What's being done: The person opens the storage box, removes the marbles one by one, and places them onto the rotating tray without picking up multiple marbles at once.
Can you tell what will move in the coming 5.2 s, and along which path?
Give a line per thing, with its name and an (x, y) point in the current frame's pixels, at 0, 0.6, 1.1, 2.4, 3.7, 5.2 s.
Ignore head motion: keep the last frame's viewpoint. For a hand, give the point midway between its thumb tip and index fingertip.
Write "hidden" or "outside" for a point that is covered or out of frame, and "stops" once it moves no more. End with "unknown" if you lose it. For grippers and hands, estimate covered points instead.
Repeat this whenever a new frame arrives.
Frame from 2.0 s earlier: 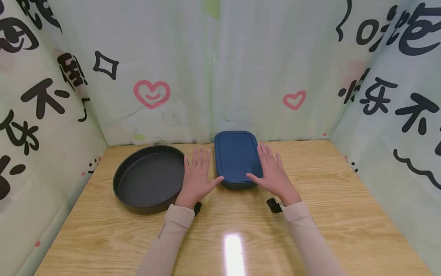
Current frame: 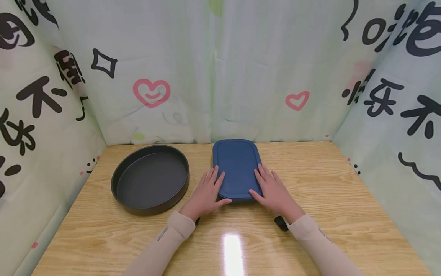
blue storage box: (239, 197) (238, 205) (238, 176) stops
blue box lid: (238, 165) (238, 171) (238, 172) (239, 172) (239, 168) (286, 133)

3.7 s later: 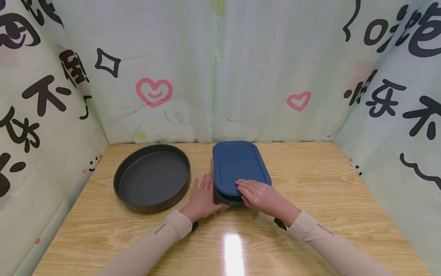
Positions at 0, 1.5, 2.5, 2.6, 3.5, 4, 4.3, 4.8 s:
blue box lid: (240, 168) (287, 133) (306, 164) (307, 165) (303, 168) stops
left hand: (228, 188) (225, 178) (224, 178) unknown
right hand: (244, 190) (320, 125) unknown

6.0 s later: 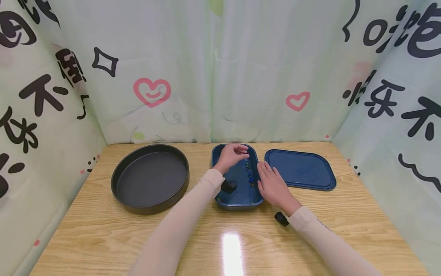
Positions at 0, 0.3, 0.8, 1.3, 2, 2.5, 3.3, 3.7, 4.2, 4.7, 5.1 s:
clear glass marble: (249, 172) (249, 172) (249, 172) (249, 171) (249, 171) (248, 165) (249, 149) (241, 145) (206, 140) (179, 146) (172, 154)
left hand: (254, 151) (254, 158) (256, 165) (256, 167) (256, 168) (254, 164) (254, 148) (247, 145) (213, 141) (187, 146) (180, 154)

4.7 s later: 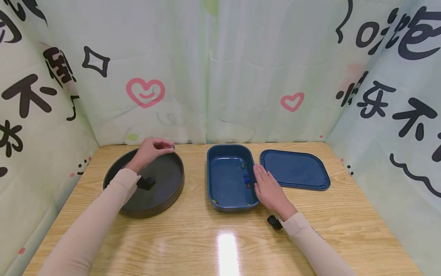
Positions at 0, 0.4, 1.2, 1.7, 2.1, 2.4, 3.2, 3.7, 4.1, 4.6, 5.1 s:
clear glass marble: (174, 147) (166, 155) (160, 167) stops
left hand: (182, 147) (174, 155) (169, 166) (169, 167) (166, 166) (165, 159) (198, 146) (231, 148) (250, 155) (253, 164) (253, 170)

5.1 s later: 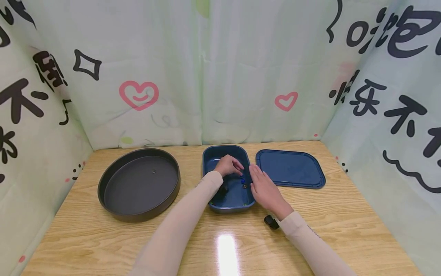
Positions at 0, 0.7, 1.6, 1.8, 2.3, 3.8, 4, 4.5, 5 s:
blue glass marble: (243, 177) (242, 176) (242, 171) (241, 168) (240, 161) (163, 144) (155, 146) (144, 151) (140, 159)
left hand: (249, 171) (248, 175) (248, 169) (248, 167) (246, 160) (172, 144) (165, 146) (153, 151) (149, 159)

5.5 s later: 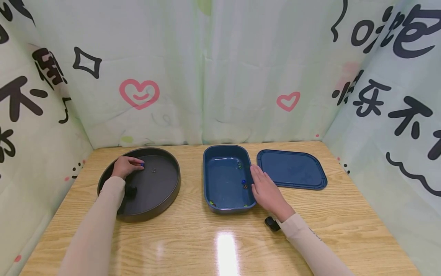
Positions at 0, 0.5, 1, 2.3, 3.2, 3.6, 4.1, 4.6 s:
blue glass marble: (142, 165) (142, 165) (136, 206) (136, 206) (136, 206) (136, 206) (136, 206) hidden
left hand: (151, 164) (152, 165) (149, 162) (234, 154) (250, 162) (249, 165) (247, 168) (249, 170)

